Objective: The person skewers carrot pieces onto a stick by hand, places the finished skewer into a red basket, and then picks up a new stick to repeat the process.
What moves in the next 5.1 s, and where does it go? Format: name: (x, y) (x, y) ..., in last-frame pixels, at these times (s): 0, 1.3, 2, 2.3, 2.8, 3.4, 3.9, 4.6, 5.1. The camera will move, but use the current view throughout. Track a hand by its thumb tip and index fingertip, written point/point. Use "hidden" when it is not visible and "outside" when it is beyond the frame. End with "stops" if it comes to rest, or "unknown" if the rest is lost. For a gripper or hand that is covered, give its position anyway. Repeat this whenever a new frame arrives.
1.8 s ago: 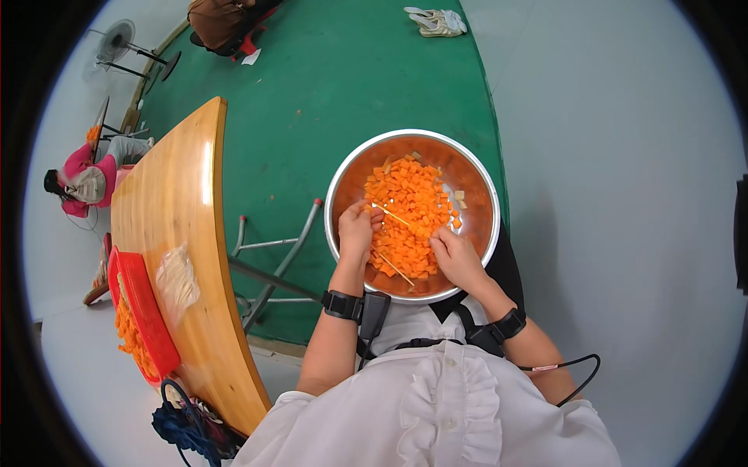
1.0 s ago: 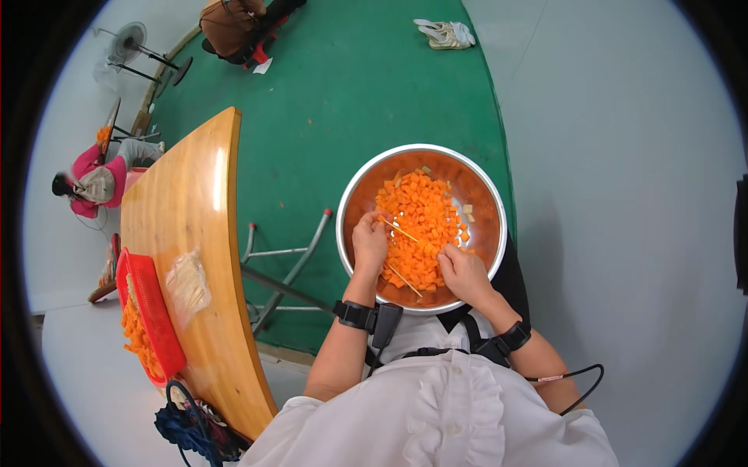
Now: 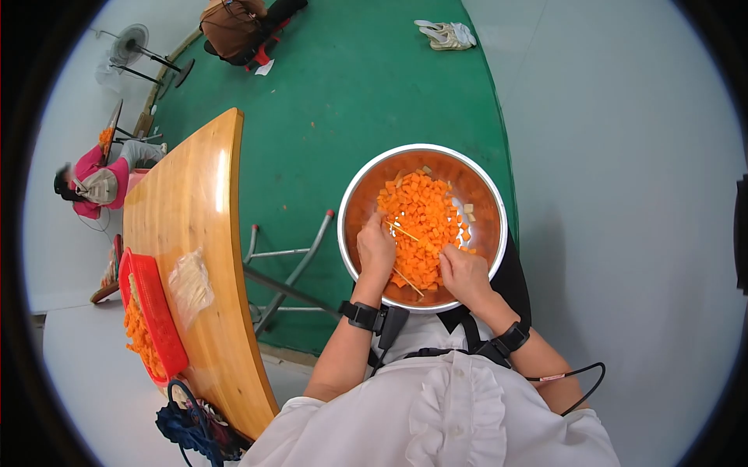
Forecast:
wooden skewer with carrot pieces: (417, 241) (414, 240) (414, 230) (431, 218) (429, 225) (421, 240) stops
carrot piece: (385, 221) (386, 221) (413, 229) hidden hidden hidden hidden hidden hidden
left hand: (382, 223)/(383, 215) (380, 226)/(385, 214) (405, 233)/(413, 220) (385, 219)/(388, 204) (403, 237)/(400, 226) (384, 221)/(379, 213) (385, 224)/(383, 215) (390, 226)/(389, 217) (395, 228)/(395, 217)
right hand: (441, 256)/(447, 261) (438, 252)/(436, 261) (433, 246)/(437, 252) (447, 238)/(448, 247) (448, 245)/(451, 250) (443, 255)/(447, 261) stops

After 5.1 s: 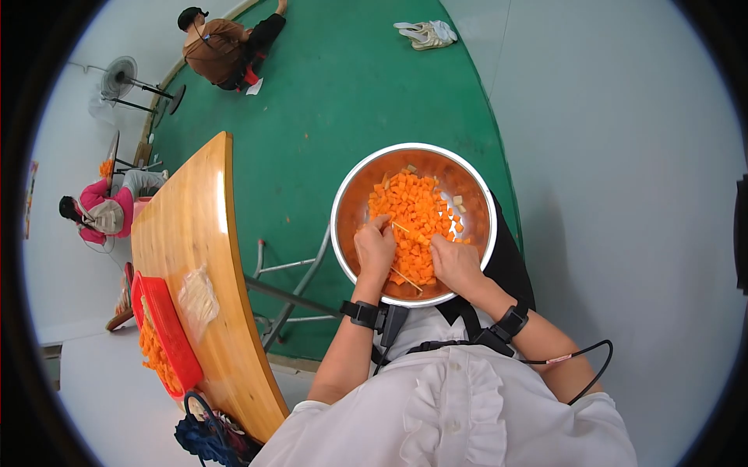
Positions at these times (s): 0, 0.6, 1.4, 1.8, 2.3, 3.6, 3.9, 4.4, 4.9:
carrot piece: (389, 223) (404, 227) hidden hidden hidden hidden hidden hidden hidden
left hand: (387, 227)/(386, 217) (393, 232)/(400, 220) (401, 245)/(397, 231) (378, 222)/(373, 213) (373, 220)/(367, 213) (379, 226)/(378, 217) (377, 227)/(377, 218) (377, 227)/(376, 217) (387, 228)/(386, 215)
right hand: (433, 248)/(439, 250) (430, 239)/(436, 242) (439, 242)/(443, 247) (432, 249)/(436, 252) (433, 250)/(439, 254) (433, 254)/(439, 258) (430, 254)/(434, 255) (428, 257)/(433, 260) (421, 252)/(420, 260)

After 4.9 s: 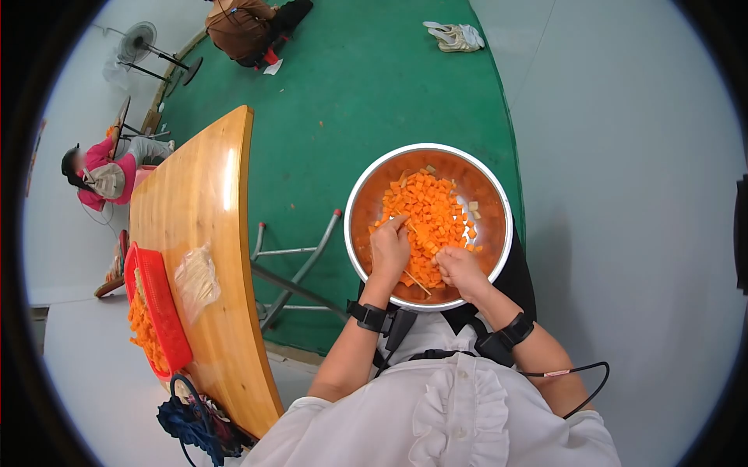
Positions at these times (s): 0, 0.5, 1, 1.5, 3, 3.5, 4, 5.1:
wooden skewer with carrot pieces: (420, 238) (424, 230) (436, 227) (434, 227) (438, 235) (439, 244) (451, 275) (448, 278)
steel bowl of diced carrots: (428, 228) (428, 228) (428, 228) (428, 228) (428, 228) (439, 234) (450, 264) (448, 265)
left hand: (404, 227)/(404, 214) (406, 235)/(414, 222) (405, 229)/(407, 207) (400, 215)/(393, 210) (396, 229)/(402, 221) (389, 238)/(396, 221) (402, 289)/(402, 286) (427, 297)/(427, 294)
right hand: (436, 255)/(434, 263) (445, 245)/(443, 255) (453, 252)/(455, 259) (454, 253)/(452, 259) (454, 253)/(450, 261) (459, 263)/(457, 271) (468, 291)/(468, 298) (464, 294)/(463, 301)

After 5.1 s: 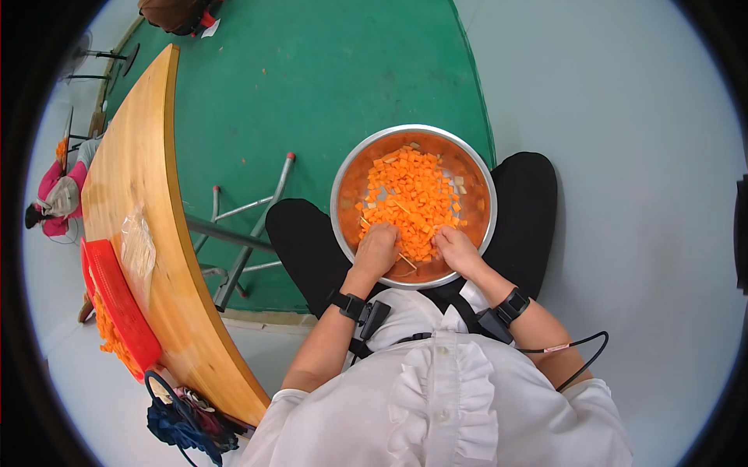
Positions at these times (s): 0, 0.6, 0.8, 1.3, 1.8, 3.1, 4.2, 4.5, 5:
wooden skewer with carrot pieces: (416, 219) (419, 213) (415, 217) (421, 204) (414, 217) (409, 230) (406, 227) (403, 230) (400, 230)
left hand: (395, 243)/(394, 240) (397, 242)/(396, 238) (401, 235)/(400, 226) (409, 237)/(408, 229) (383, 211)/(380, 201) (380, 214)/(378, 207) (367, 198)/(383, 200) (370, 203)/(383, 205) (370, 204)/(383, 208)
right hand: (436, 235)/(436, 244) (439, 232)/(436, 241) (434, 231)/(431, 239) (440, 225)/(437, 233) (441, 237)/(445, 239) (433, 247)/(439, 250) (429, 244)/(426, 254) (427, 246)/(429, 253) (420, 248)/(421, 254)

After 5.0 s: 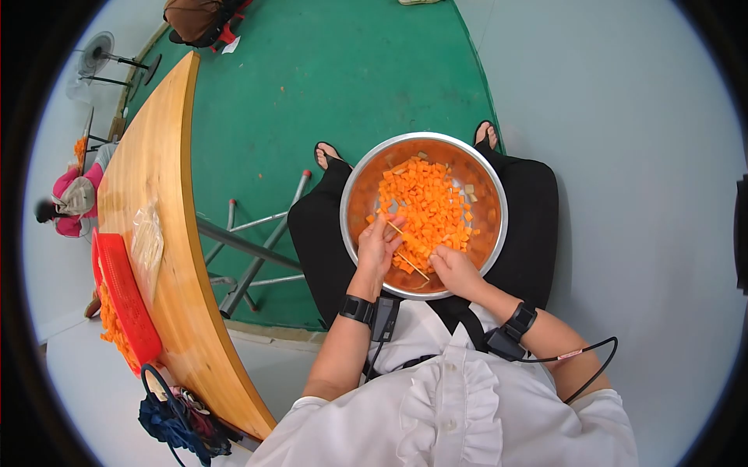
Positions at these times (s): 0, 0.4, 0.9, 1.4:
wooden skewer with carrot pieces: (410, 239) (413, 235) (440, 206) (427, 229)
carrot piece: (388, 219) (402, 227) hidden hidden
left hand: (381, 212)/(393, 216) (398, 219)/(412, 221) (396, 216)/(395, 206) (392, 217)/(387, 207)
right hand: (430, 256)/(432, 263) (432, 247)/(430, 258) (464, 228)/(467, 231) (453, 242)/(460, 247)

